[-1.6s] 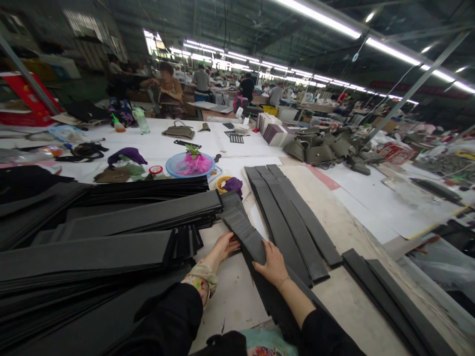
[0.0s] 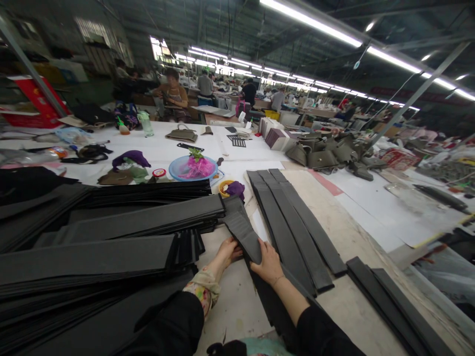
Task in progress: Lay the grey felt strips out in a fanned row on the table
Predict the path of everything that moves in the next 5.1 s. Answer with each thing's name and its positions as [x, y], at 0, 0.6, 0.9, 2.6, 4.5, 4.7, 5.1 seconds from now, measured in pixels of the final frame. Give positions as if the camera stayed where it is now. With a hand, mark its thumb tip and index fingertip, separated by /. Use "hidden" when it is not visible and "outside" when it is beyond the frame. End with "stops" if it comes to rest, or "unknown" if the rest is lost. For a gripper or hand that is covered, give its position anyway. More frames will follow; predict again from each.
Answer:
grey felt strip bundle: [271, 267] [265, 266] [269, 265] [319, 303] [310, 199] [313, 204] [313, 204]
left hand: [242, 242]/[243, 237] [252, 243]/[250, 240] unknown
right hand: [253, 262]/[260, 239] [259, 266]/[268, 240] [285, 272]/[284, 262] [392, 355]/[378, 345] [320, 202]/[322, 196] [296, 222]/[293, 217] unknown

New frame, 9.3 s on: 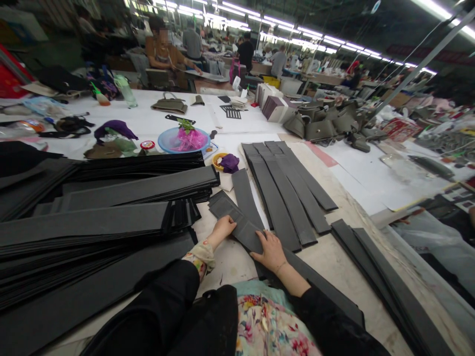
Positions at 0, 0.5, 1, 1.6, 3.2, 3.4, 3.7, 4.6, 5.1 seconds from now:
grey felt strip bundle: [277, 257] [277, 257] [278, 258] [276, 257] [275, 255] [276, 256] [276, 257] [272, 254] [270, 250]
left hand: [235, 224]/[234, 225] [237, 225]/[236, 227] [235, 224]/[231, 224] [230, 222]/[229, 225] [228, 213]/[227, 219] [230, 215]/[228, 220] [228, 217]/[227, 220] [222, 210]/[222, 212] [221, 206]/[219, 207]

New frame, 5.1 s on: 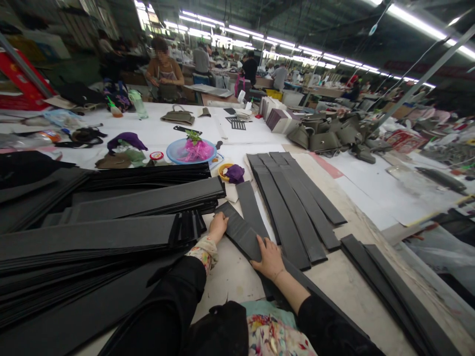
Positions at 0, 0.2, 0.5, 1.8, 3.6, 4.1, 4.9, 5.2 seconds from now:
grey felt strip bundle: [278, 267] [275, 265] [274, 265] [299, 262] [324, 195] [327, 199] stops
thin bundle of grey felt strips: hidden hidden hidden [291, 282] [291, 282] [273, 248] [273, 269] [296, 289]
left hand: [227, 218]/[225, 219] [228, 218]/[223, 216] [231, 211]/[228, 215] [269, 233]/[266, 232] [255, 226]/[262, 222] [258, 229]/[262, 222] [249, 266]/[255, 257] [238, 260]/[241, 250]
right hand: [254, 261]/[259, 236] [253, 263]/[259, 236] [253, 264]/[260, 236] [330, 278]/[322, 274] [329, 193]/[331, 198] [290, 229]/[285, 224] [270, 257]/[269, 252] [297, 280]/[298, 277]

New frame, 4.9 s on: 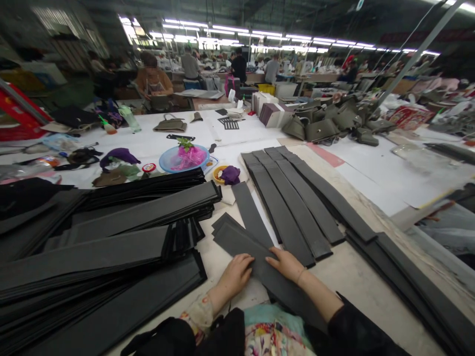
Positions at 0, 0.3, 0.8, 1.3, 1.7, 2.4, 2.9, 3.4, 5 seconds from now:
thin bundle of grey felt strips: [271, 272] [296, 291] [306, 302] [304, 300] [305, 298] [305, 300] [304, 298] [297, 297] [289, 277]
left hand: [248, 270]/[254, 260] [237, 265]/[240, 254] [243, 257]/[242, 250] [244, 254]/[242, 248] [244, 251]/[240, 241] [244, 238]/[244, 238] [246, 235]/[245, 235] [246, 233]/[242, 228] [246, 228]/[246, 227]
right hand: [269, 259]/[269, 253] [299, 280]/[301, 277] [273, 289]/[275, 263] [272, 287]/[275, 261] [271, 287]/[275, 260] [270, 287]/[275, 260] [269, 278]/[276, 259] [274, 275]/[275, 259] [317, 306]/[309, 300]

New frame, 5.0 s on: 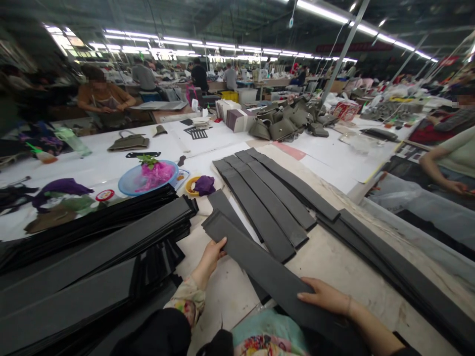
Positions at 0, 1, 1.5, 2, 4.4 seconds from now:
thin bundle of grey felt strips: [271, 275] [253, 260] [245, 251] [243, 250] [292, 200]
flat stack of grey felt strips: [232, 218] [253, 261] [245, 253] [242, 252] [292, 201]
left hand: [226, 236]/[226, 235] [228, 231]/[221, 217] [228, 230]/[221, 219] [227, 229]/[221, 218] [274, 201]/[273, 194]
right hand: [300, 294]/[294, 290] [258, 258]/[256, 259] [258, 263]/[262, 256] [254, 258]/[256, 255] [304, 200]/[302, 199]

